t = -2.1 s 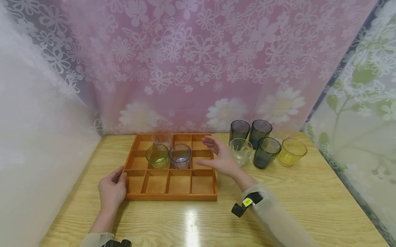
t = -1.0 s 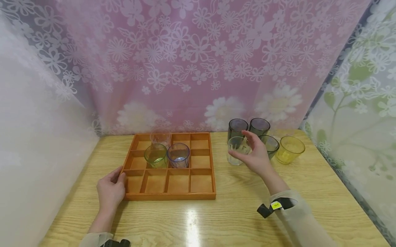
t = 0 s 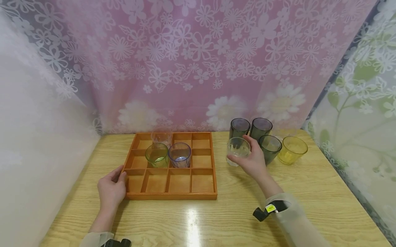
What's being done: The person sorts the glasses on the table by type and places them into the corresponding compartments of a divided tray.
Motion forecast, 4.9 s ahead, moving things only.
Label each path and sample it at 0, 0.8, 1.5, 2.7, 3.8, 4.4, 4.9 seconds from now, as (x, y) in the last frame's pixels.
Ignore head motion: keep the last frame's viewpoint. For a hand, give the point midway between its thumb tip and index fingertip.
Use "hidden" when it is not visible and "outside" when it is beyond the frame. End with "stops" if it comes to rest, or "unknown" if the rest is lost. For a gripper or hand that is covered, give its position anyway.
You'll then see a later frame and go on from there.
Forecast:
clear drinking glass: (238, 151) (235, 151) (223, 138) (191, 129) (182, 134) stops
right hand: (240, 145) (236, 148) (223, 134) (191, 125) (182, 131) stops

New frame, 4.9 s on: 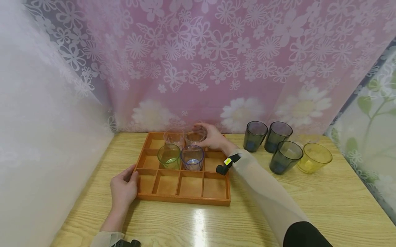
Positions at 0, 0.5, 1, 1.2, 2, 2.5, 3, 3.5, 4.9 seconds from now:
tall dark gray glass: (285, 157) (285, 157) (285, 157) (285, 157) (285, 157) (285, 157) (285, 157) (288, 158) (273, 155)
right hand: (197, 134) (202, 133) (218, 130) (227, 130) (272, 138) (291, 142) (293, 144) (290, 148) (271, 150)

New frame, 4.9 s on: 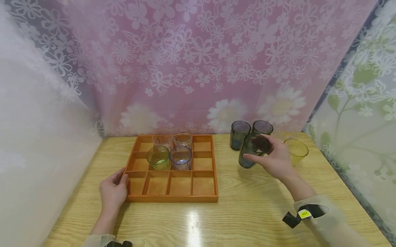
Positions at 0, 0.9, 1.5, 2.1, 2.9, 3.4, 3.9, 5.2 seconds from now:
tall dark gray glass: (254, 150) (208, 155) (181, 162) (162, 165) (154, 174) (154, 175) (154, 177) (153, 179)
right hand: (252, 146) (207, 152) (180, 158) (161, 162) (153, 171) (153, 174) (152, 176) (206, 153)

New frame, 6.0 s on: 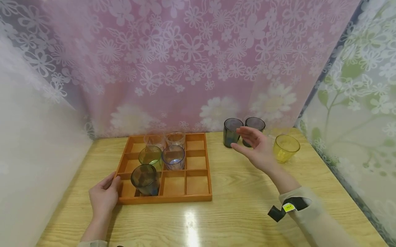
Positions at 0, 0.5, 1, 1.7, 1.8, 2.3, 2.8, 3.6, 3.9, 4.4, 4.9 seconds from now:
yellow glass: (285, 148) (285, 148) (285, 148) (285, 148) (285, 148) (283, 149) (283, 149) (277, 146) (269, 144) (247, 147) (222, 149)
right hand: (240, 137) (261, 130) (284, 126) (290, 135) (290, 137) (287, 141) (285, 143) (279, 141) (268, 140) (245, 144) (221, 147)

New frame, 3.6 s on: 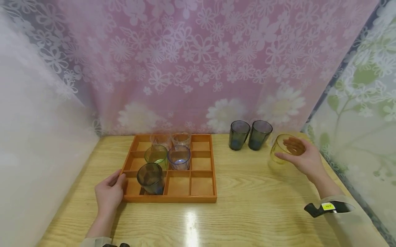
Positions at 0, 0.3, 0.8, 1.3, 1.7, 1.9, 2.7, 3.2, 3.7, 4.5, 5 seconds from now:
yellow glass: (285, 150) (277, 147) (255, 150) (229, 150) (214, 149) (210, 151) (204, 155) (203, 157) stops
right hand: (286, 145) (276, 144) (253, 147) (228, 149) (212, 147) (208, 148) (203, 153) (202, 155) (203, 155) (223, 147) (242, 144)

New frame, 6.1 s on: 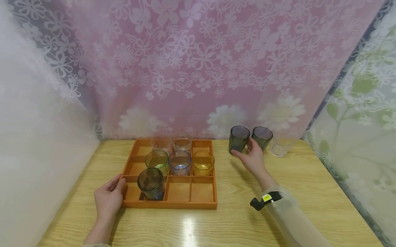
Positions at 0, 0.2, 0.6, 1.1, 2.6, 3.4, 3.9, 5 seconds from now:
tall dark gray glass: (238, 140) (238, 140) (235, 139) (234, 138) (230, 146) (206, 160) (189, 169) (177, 182)
right hand: (244, 143) (243, 141) (239, 135) (236, 135) (227, 144) (203, 162) (186, 170) (175, 183)

